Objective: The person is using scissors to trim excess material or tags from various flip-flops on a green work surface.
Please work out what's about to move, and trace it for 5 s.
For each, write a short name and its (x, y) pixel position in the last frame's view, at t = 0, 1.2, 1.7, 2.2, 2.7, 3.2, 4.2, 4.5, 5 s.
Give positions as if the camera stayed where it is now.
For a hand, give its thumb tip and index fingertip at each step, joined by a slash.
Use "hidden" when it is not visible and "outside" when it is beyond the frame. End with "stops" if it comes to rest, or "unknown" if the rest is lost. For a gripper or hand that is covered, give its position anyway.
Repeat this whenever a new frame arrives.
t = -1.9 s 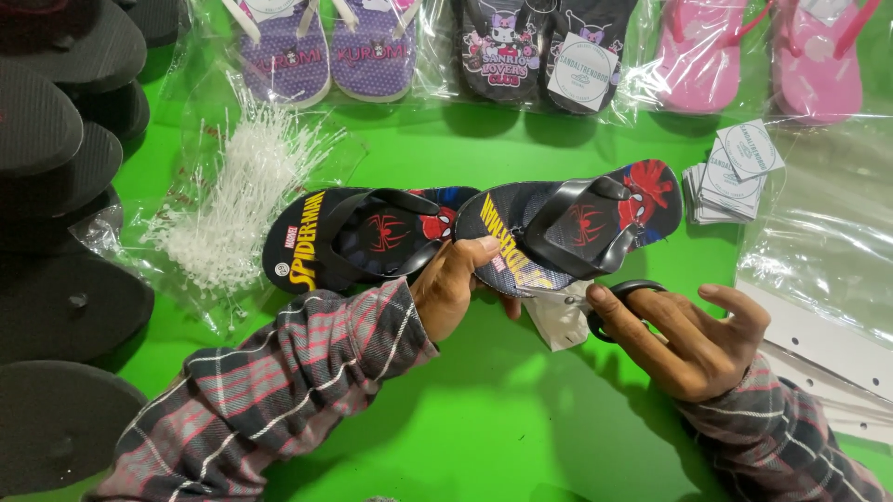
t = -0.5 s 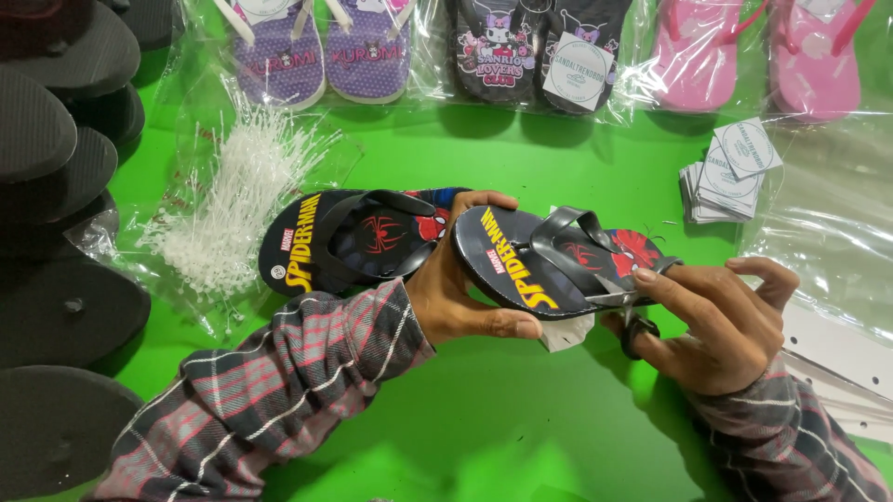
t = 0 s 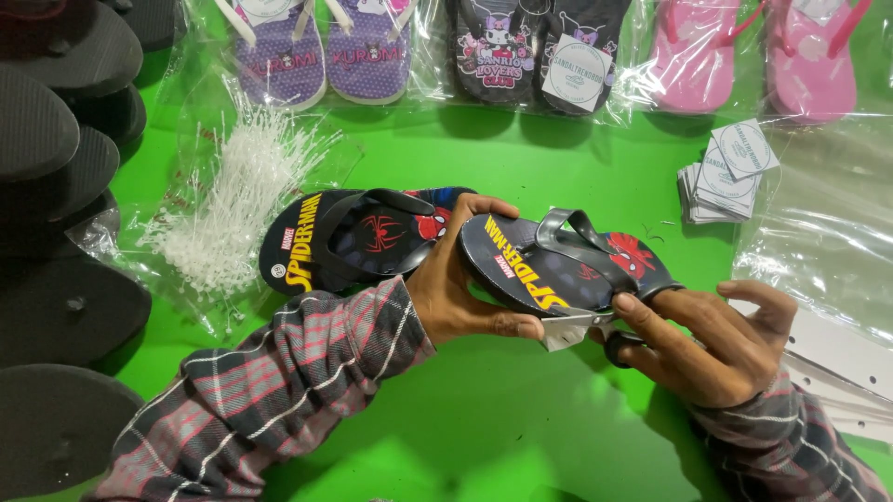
black-handled scissors: (614, 319) (617, 322) (609, 322) (605, 325) (606, 328) (604, 330) (600, 339) stops
left hand: (528, 332)/(510, 218) (529, 323)/(517, 220) (522, 318)/(517, 215) (526, 326)/(519, 217) (526, 329)/(519, 218) (527, 334)/(519, 218) (532, 347)/(519, 218) (535, 349)/(520, 218) (538, 357)/(521, 219)
right hand: (619, 344)/(623, 300) (624, 348)/(627, 301) (623, 336)/(620, 303) (618, 350)/(618, 305) (621, 347)/(617, 307) (620, 354)/(616, 311) (621, 370)/(612, 322) (619, 371)/(610, 321) (614, 373)/(609, 323)

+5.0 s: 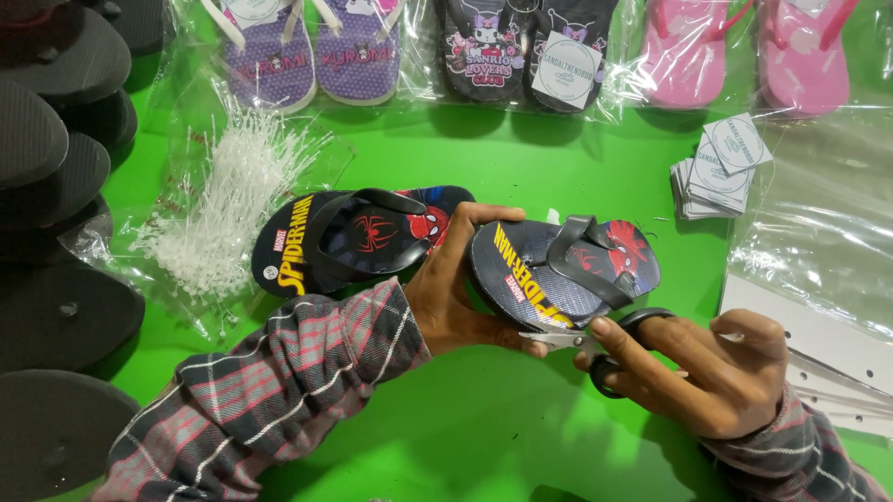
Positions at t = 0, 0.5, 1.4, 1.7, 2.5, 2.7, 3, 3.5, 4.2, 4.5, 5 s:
black Spider-Man flip-flop: (562, 271) (563, 262) (543, 234) (493, 243) (451, 208) (453, 210) (461, 210) (482, 195) (460, 192) stops
black-handled scissors: (590, 340) (620, 332) (706, 230) (645, 259) (600, 319) (599, 322) (590, 320) (608, 295) (603, 296) (602, 292) (604, 289)
left hand: (532, 355)/(513, 217) (533, 340)/(515, 208) (524, 320)/(531, 213) (529, 334)/(545, 254) (508, 287)/(524, 246) (506, 285)/(514, 244) (515, 295)/(516, 238) (521, 280)/(503, 230) (513, 272)/(495, 209) (513, 268)/(492, 200) (514, 268)/(496, 198)
right hand: (608, 370)/(603, 320) (616, 342)/(629, 310) (664, 250)/(688, 218) (610, 285)/(620, 248) (582, 345)/(612, 297) (598, 352)/(611, 306) (576, 352)/(598, 301) (580, 331)/(605, 279) (584, 324)/(613, 280) (582, 320)/(612, 276) (585, 315)/(615, 276)

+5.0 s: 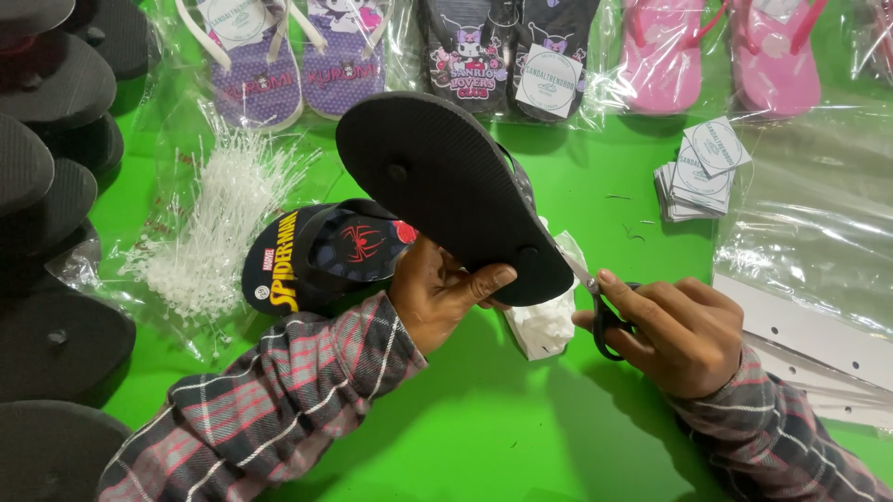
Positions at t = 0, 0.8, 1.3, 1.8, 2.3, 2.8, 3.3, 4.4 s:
black Spider-Man flip-flop: (455, 198) (464, 206) (468, 209) (468, 208) (472, 210) (471, 209) (473, 209) (536, 273)
black-handled scissors: (596, 291) (591, 290) (588, 292) (590, 293) (588, 293) (588, 290) (587, 290) (589, 357)
left hand: (507, 275)/(486, 207) (512, 280)/(496, 216) (515, 282)/(498, 214) (516, 283)/(498, 218) (518, 284)/(500, 219) (517, 284)/(503, 221) (516, 281)/(499, 232) (510, 318)/(502, 218)
right hand: (579, 319)/(606, 279) (572, 315)/(600, 275) (569, 326)/(598, 277) (569, 315)/(599, 277) (564, 325)/(596, 277) (565, 318)/(598, 276) (585, 305)/(589, 278) (556, 350)/(583, 328)

